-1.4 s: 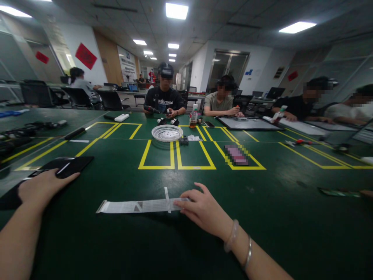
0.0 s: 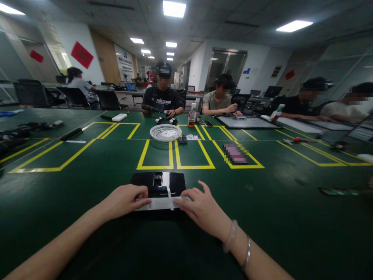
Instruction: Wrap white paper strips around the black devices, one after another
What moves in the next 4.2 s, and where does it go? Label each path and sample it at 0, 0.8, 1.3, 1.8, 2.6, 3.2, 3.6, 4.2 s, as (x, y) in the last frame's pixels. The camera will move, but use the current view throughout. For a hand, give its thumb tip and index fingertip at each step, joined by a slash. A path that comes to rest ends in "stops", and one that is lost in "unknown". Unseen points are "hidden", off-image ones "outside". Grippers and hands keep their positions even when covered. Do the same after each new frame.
black flat device: (157, 191) (157, 194) (157, 194) (157, 194) (74, 161) (36, 177) (34, 181) (34, 181)
white paper strip: (149, 204) (148, 205) (148, 204) (148, 204) (77, 168) (52, 178) (52, 178) (114, 172)
left hand: (149, 200)/(144, 203) (149, 202)/(150, 191) (149, 222)/(156, 182) (152, 221)/(160, 187) (92, 168)/(82, 157) (70, 175)/(46, 192) (68, 175)/(43, 195) (115, 172)/(111, 173)
right hand: (184, 207)/(174, 201) (180, 214)/(171, 205) (179, 220)/(172, 204) (186, 204)/(176, 192) (189, 200)/(180, 190) (188, 203)/(178, 193) (187, 204)/(178, 193) (187, 206)/(175, 192)

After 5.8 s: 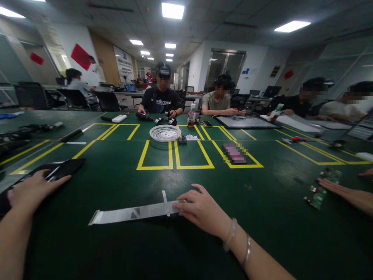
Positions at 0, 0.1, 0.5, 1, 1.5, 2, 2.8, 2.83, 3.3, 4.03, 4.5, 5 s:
black flat device: hidden (52, 176) (142, 174) (156, 194) (157, 192) (157, 193) (156, 192) (156, 192) (149, 184) hidden hidden (38, 180)
white paper strip: (139, 212) (138, 213) (134, 222) (141, 228) (148, 203) (146, 205) (146, 205) (146, 205) (138, 195) hidden hidden hidden
right hand: (182, 213)/(173, 206) (182, 213)/(173, 207) (181, 216)/(173, 213) (182, 221)/(174, 218) (186, 205)/(175, 201) (188, 206)/(175, 202) (184, 208)/(174, 197) (185, 207)/(174, 196) (188, 201)/(178, 187) (184, 208)/(176, 200) (183, 211)/(178, 204) (184, 210)/(178, 204)

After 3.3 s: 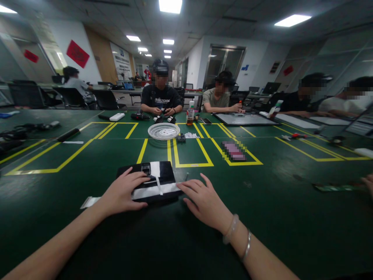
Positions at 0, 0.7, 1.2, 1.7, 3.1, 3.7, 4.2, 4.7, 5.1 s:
black flat device: (147, 183) hidden hidden (32, 181) (32, 181) (58, 168) (76, 160) (153, 191) (153, 195)
white paper strip: (136, 194) hidden hidden hidden (135, 211) (135, 212) (134, 213) (136, 227) (136, 223)
right hand: (187, 199)/(176, 186) (183, 207)/(175, 198) (183, 209)/(177, 202) (183, 209)/(177, 203) (180, 214)/(174, 209) (180, 214)/(175, 210) (180, 214)/(174, 210) (179, 219)/(175, 217) (179, 215)/(173, 213)

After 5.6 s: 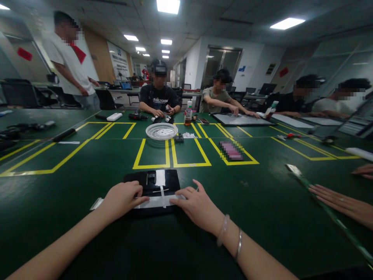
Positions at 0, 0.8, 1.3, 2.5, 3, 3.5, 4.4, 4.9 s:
black flat device: (152, 191) (153, 192) (151, 191) hidden (29, 183) (29, 183) (29, 183) (41, 176)
white paper strip: (142, 202) (141, 204) (140, 203) hidden (44, 182) (83, 164) (135, 205) (130, 213)
left hand: (147, 198)/(138, 200) (150, 210)/(154, 185) (148, 215)/(154, 188) unknown
right hand: (182, 204)/(170, 202) (181, 208)/(170, 202) (185, 201)/(171, 188) (183, 203)/(173, 194) (183, 204)/(173, 195) (184, 203)/(172, 194) (181, 210)/(171, 201) (183, 209)/(170, 203)

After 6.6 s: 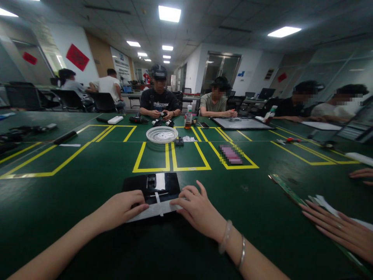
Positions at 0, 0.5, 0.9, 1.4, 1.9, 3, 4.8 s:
white paper strip: (142, 212) (140, 208) (140, 208) (138, 208) (136, 209) (136, 208) hidden
left hand: (147, 205)/(143, 210) (141, 204)/(138, 205) (141, 204)/(139, 205) (137, 203)/(132, 202) (135, 203)/(128, 203) (143, 217)/(152, 191) unknown
right hand: (181, 209)/(172, 204) (186, 206)/(169, 202) (181, 212)/(168, 204) (184, 213)/(168, 205) (185, 213)/(168, 207) (190, 201)/(174, 191) (186, 205)/(175, 201)

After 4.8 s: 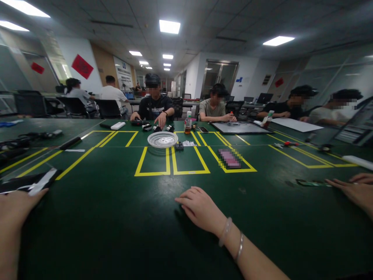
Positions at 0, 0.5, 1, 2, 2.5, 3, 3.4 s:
black flat device: hidden (23, 189) (23, 189) (23, 189) (45, 178) (61, 170) (143, 187)
white paper strip: hidden hidden (72, 174) (142, 206) (142, 206) (139, 211) (130, 231)
right hand: (185, 205)/(175, 201) (185, 206)/(174, 202) (186, 204)/(174, 195) (182, 208)/(176, 203) (182, 208)/(175, 203) (181, 211)/(172, 205) (178, 221)/(169, 217)

